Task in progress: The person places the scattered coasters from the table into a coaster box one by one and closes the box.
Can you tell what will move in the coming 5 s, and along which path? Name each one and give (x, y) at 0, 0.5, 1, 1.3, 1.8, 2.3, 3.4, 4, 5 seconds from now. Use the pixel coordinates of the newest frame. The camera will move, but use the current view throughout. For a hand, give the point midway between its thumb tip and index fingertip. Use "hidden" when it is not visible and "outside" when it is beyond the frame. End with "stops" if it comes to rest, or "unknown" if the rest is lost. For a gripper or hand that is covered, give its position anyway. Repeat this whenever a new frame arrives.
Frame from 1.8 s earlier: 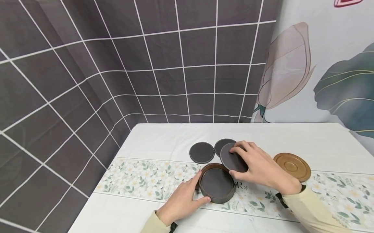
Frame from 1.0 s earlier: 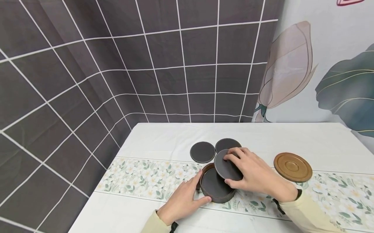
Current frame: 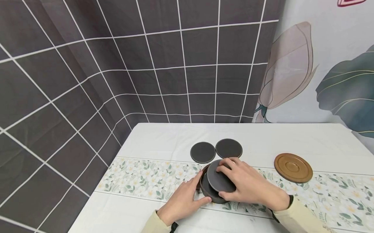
round dark gray coaster: (221, 176) (220, 180) (218, 180) stops
right hand: (221, 183) (219, 187) (216, 187) (216, 188) (216, 189) (217, 186) (226, 146) (225, 147) (227, 152)

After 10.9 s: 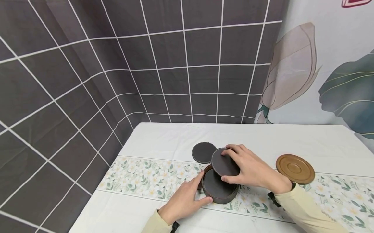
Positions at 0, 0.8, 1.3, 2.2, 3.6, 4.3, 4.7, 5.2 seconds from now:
round dark gray coaster: (226, 162) (220, 173) (217, 177) (218, 180) stops
right hand: (224, 166) (217, 177) (215, 181) (215, 185) (215, 186) (214, 181) (214, 174) (209, 165)

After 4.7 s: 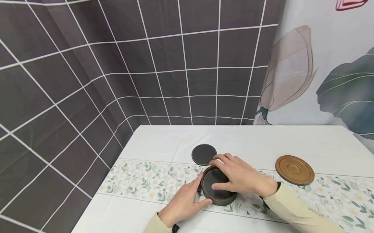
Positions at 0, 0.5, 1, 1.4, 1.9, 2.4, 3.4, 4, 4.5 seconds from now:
right hand: (213, 175) (209, 166) (201, 164) (200, 161) (201, 158) (200, 157) (200, 158) stops

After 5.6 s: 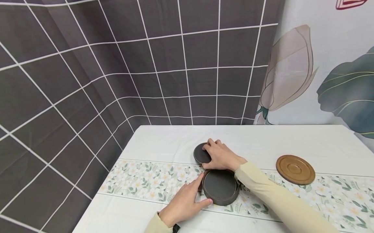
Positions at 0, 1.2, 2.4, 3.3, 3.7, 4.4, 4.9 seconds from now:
round dark gray coaster: (206, 153) (208, 154) (211, 159) (215, 165) (216, 168) (218, 174) (219, 177)
right hand: (205, 157) (208, 159) (211, 164) (214, 170) (216, 173) (218, 179) (218, 183)

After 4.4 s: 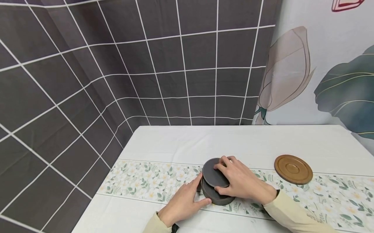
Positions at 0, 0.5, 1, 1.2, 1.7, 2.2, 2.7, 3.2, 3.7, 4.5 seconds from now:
round dark gray coaster: (217, 173) (217, 177) (217, 179) (218, 180) stops
right hand: (217, 179) (217, 183) (217, 186) (217, 187) (217, 189) (217, 190) (218, 191) (218, 191) (227, 184) (270, 164)

